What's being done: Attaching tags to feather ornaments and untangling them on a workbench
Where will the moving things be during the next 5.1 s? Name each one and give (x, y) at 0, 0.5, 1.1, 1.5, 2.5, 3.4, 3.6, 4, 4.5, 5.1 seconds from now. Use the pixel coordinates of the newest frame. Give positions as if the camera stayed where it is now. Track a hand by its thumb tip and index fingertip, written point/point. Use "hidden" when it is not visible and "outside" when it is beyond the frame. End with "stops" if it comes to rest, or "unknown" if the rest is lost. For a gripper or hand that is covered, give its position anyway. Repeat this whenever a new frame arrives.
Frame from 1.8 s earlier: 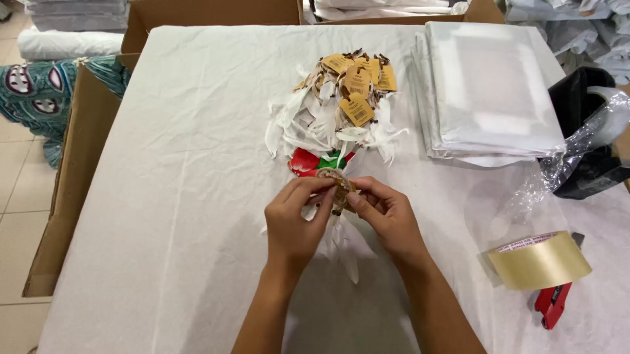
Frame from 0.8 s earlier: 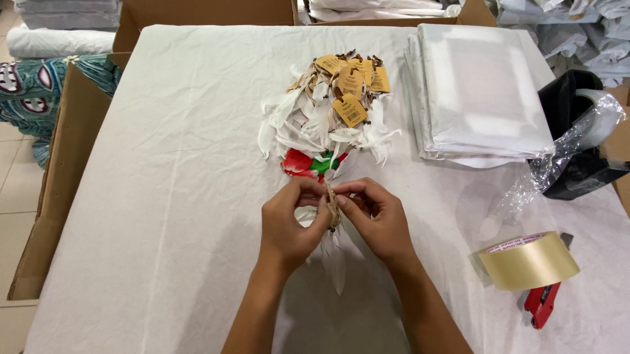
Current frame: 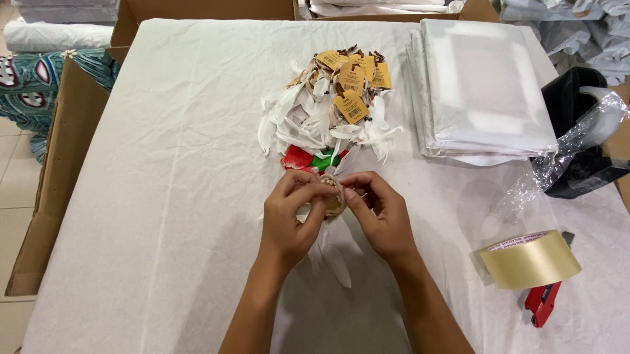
white feather dreamcatcher with yellow tag: (330, 209) (323, 226) (327, 226) (332, 213) (317, 221) (312, 221) (320, 219) (325, 223) stops
left hand: (319, 191)/(335, 190) (323, 187)/(326, 180) (342, 202)/(327, 173) (329, 197)/(326, 180) (317, 202)/(321, 197) (312, 186)/(317, 188) (311, 183)/(326, 189) (317, 187)/(332, 174) (335, 204)/(334, 185) (324, 199)/(325, 189)
right hand: (344, 189)/(338, 180) (332, 199)/(331, 189) (334, 197)/(338, 187) (345, 195)/(346, 192) (334, 203)/(333, 194) (335, 204)/(337, 191) (342, 200)/(342, 187) (344, 197)/(346, 179) (340, 200)/(341, 188) (324, 213)/(323, 165)

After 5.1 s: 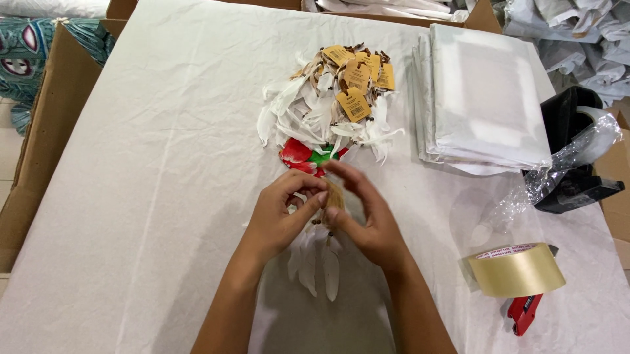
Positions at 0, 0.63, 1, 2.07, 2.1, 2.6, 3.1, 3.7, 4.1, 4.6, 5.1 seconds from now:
white feather dreamcatcher with yellow tag: (326, 220) (320, 224) (309, 223) (311, 217) (311, 217) (312, 229) (305, 217) (300, 224) (300, 233) (302, 235) (308, 223)
left hand: (326, 194)/(327, 184) (319, 188)/(325, 175) (311, 180)/(316, 174) (303, 173)/(305, 168) (304, 173)/(306, 169) (314, 180)/(317, 173) (306, 170)/(304, 165) (283, 162)/(279, 159) (272, 161)/(270, 157) (272, 160)/(269, 158) (285, 165)/(261, 145)
right hand: (327, 207)/(328, 159) (326, 208)/(325, 188) (326, 204)/(331, 177) (322, 212)/(327, 194) (326, 206)/(331, 186) (316, 207)/(321, 197) (317, 204)/(331, 194) (313, 219)/(326, 191) (313, 231)/(316, 192) (312, 237)/(310, 205) (320, 221)/(320, 199)

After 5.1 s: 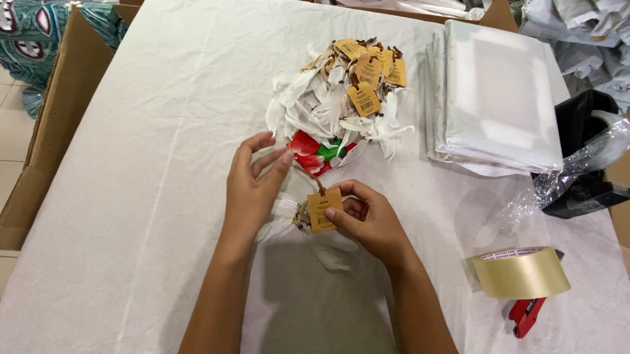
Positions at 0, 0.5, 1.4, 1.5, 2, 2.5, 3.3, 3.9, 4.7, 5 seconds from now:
white feather dreamcatcher with yellow tag: (314, 216) (318, 218) (327, 210) (327, 209) (327, 206) (324, 209) (329, 206) (325, 205) (348, 199) (339, 202)
left hand: (294, 156)/(271, 136) (319, 190)/(320, 189) (319, 195)/(323, 186) (320, 195)/(325, 188) (323, 189)/(327, 183) (320, 177)/(324, 175) (320, 179)/(322, 176) (322, 180)/(327, 178) (300, 169)/(299, 162) (290, 154)/(282, 137)
right hand: (326, 215)/(326, 193) (335, 204)/(333, 184) (346, 192)/(348, 177) (344, 193)/(348, 177) (345, 190)/(348, 176) (341, 193)/(344, 174) (354, 188)/(358, 165) (349, 189)/(343, 175) (369, 184)/(361, 167) (352, 196)/(348, 173)

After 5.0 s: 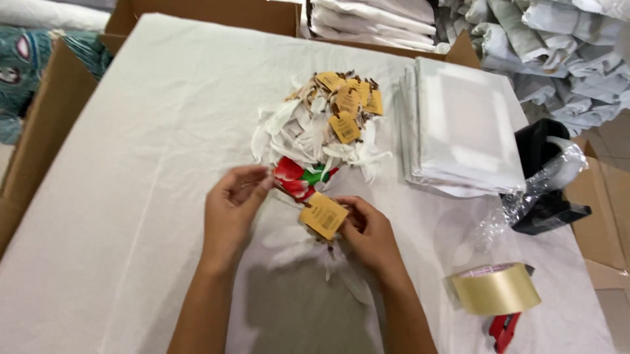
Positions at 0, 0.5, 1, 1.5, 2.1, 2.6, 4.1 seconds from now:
white feather dreamcatcher with yellow tag: (323, 228) (322, 215) (325, 223) (311, 234) (310, 235) (319, 240) (273, 201)
left hand: (274, 183)/(266, 166) (318, 216)/(297, 168) (323, 224)/(319, 185) (311, 200)/(307, 191) (316, 218)/(305, 191) (316, 230)/(311, 191) (251, 183)/(245, 159)
right hand: (335, 221)/(331, 199) (334, 213)/(338, 193) (339, 206)/(333, 202) (320, 220)/(316, 216) (317, 219)/(319, 206) (337, 208)/(334, 196) (335, 224)/(340, 222)

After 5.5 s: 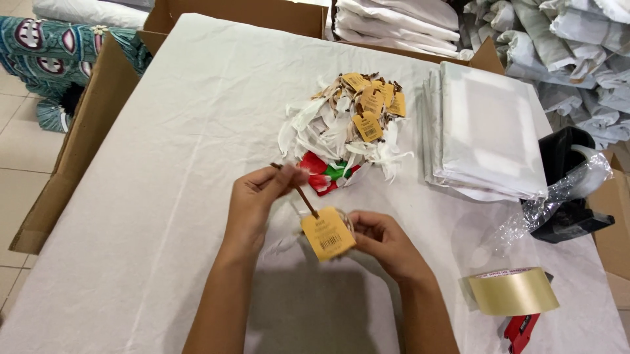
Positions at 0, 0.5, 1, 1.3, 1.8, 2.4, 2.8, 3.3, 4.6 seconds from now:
white feather dreamcatcher with yellow tag: (325, 237) (310, 230) (313, 247) (326, 250) (333, 234) (328, 219) (262, 208) (164, 231) (206, 182)
left hand: (292, 164)/(297, 170) (324, 181)/(322, 182) (299, 163)/(313, 174) (302, 167)/(315, 183) (304, 165)/(324, 174) (325, 188)/(320, 176) (258, 173)/(259, 170) (131, 209)/(127, 192) (209, 133)/(205, 129)
right hand: (341, 235)/(339, 233) (315, 229)/(317, 204) (308, 242)/(305, 239) (335, 238)/(324, 238) (325, 229)/(323, 217) (314, 238)/(317, 213) (313, 285)/(307, 297) (325, 264)/(310, 268) (366, 204)/(359, 198)

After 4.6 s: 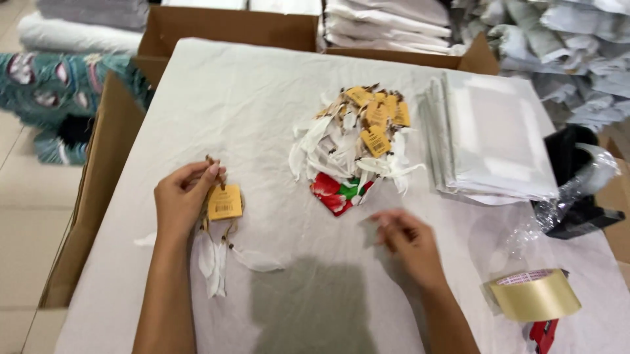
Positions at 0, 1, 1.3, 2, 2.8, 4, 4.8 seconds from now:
white feather dreamcatcher with yellow tag: (374, 148) (369, 145) (375, 142) (292, 239) (258, 204) (261, 221) (261, 231)
left hand: (221, 168)/(216, 163) (212, 166)/(210, 158) (208, 161)/(207, 156) (197, 158)/(200, 165) (234, 185)/(225, 153) (257, 202)/(249, 144) (259, 212)/(257, 153)
right hand: (383, 223)/(375, 217) (358, 131)/(364, 129) (371, 116)/(376, 111) (269, 191)/(290, 197) (263, 177)/(270, 169) (258, 188)/(260, 173) (275, 173)/(273, 166)

